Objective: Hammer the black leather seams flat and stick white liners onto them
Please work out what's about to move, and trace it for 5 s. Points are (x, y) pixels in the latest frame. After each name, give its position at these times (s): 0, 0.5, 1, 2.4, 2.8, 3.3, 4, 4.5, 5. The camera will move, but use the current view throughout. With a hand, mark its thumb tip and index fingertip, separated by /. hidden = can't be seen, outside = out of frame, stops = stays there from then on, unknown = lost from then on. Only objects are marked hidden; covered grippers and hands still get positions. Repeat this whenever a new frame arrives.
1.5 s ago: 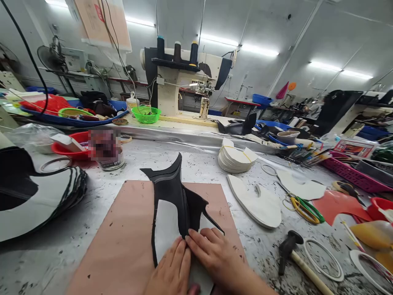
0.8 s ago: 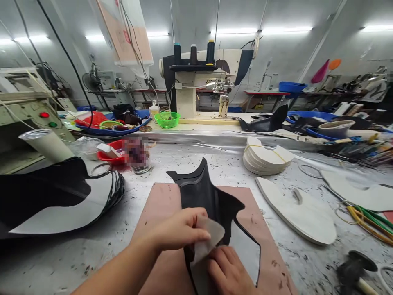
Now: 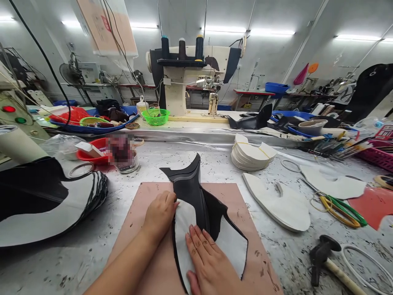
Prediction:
black leather boot upper: (198, 210) (197, 207) (198, 209) (198, 206) (198, 207) (197, 207) (196, 206) (195, 198) (202, 221)
white U-shaped liner: (203, 256) (194, 252) (198, 258) (201, 255) (200, 257) (199, 256) (197, 260) (204, 261) (218, 278)
left hand: (177, 205)/(179, 205) (183, 229)/(181, 205) (184, 231)/(183, 210) unknown
right hand: (194, 268)/(183, 236) (188, 263)/(190, 230) (184, 267)/(193, 233) (194, 265)/(190, 229) (192, 267)/(191, 227) (193, 267)/(190, 228) (196, 260)/(196, 219) (194, 227)/(185, 225) outside

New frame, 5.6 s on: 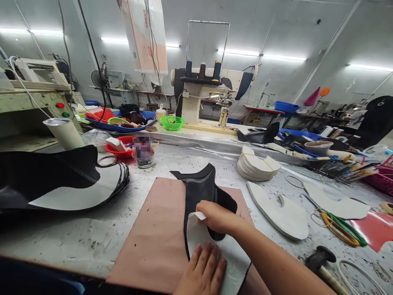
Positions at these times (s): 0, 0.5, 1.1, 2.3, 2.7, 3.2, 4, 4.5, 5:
white U-shaped liner: (221, 258) (222, 262) (223, 260) (225, 263) (224, 265) (221, 262) (217, 262) (213, 265) (212, 248)
left hand: (219, 281)/(226, 261) (221, 260)/(219, 239) (223, 262)/(217, 233) (223, 262)/(223, 239) (225, 264)/(223, 239) (224, 264)/(224, 237) (210, 248)/(205, 225) (188, 219)/(195, 206) (194, 226)/(195, 212)

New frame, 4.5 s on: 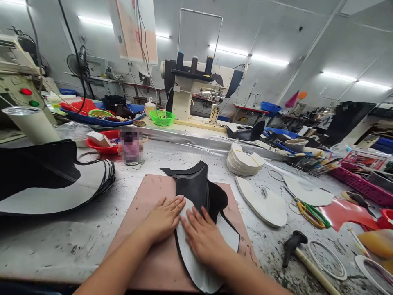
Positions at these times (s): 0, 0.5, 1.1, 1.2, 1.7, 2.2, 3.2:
white U-shaped liner: (203, 258) (202, 243) (200, 239) (201, 238) (199, 236) (200, 238) (211, 241)
left hand: (178, 215)/(185, 202) (184, 222)/(185, 208) (179, 209)/(181, 208) (180, 209)/(183, 204) (179, 214)/(189, 205) (188, 214)/(190, 206) (209, 198)/(204, 203)
right hand: (184, 239)/(181, 220) (195, 251)/(186, 249) (194, 242)/(187, 242) (194, 242)/(187, 242) (195, 238)/(187, 230) (185, 249)/(184, 253) (240, 250)/(229, 241)

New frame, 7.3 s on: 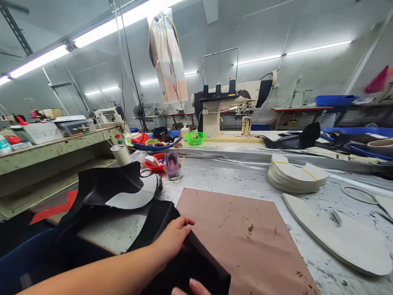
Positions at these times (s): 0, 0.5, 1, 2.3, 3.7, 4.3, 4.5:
black leather piece with seams: (181, 258) (230, 270) (242, 277) outside (279, 294) (268, 287) (265, 286)
hammer with wooden handle: hidden outside outside outside (354, 284) (336, 277) (340, 274)
left hand: (193, 222)/(197, 221) outside/(256, 294) outside (285, 260)/(292, 276) (275, 257)/(281, 271) (264, 255)/(273, 268) (263, 265)/(273, 275)

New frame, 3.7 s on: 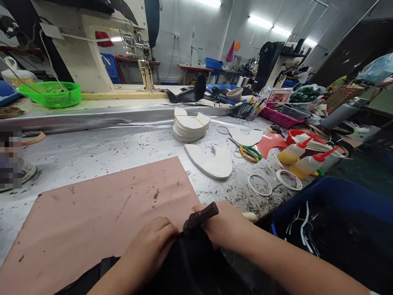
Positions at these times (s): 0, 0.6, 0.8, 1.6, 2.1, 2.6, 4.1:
black leather piece with seams: (175, 275) (166, 276) (162, 280) outside outside outside outside
hammer with wooden handle: (218, 217) (208, 223) (210, 219) (175, 228) (153, 245) (139, 251) (120, 267)
left hand: (172, 233)/(178, 242) (162, 240)/(172, 245) (160, 257)/(172, 252) (98, 277)/(111, 277) (86, 284)/(100, 294) (87, 294)/(105, 294) outside
right hand: (203, 222)/(201, 221) (201, 223)/(195, 226) (196, 221)/(193, 225) (173, 238)/(168, 242) (153, 246)/(147, 254) (144, 249)/(138, 259) (128, 260)/(121, 273)

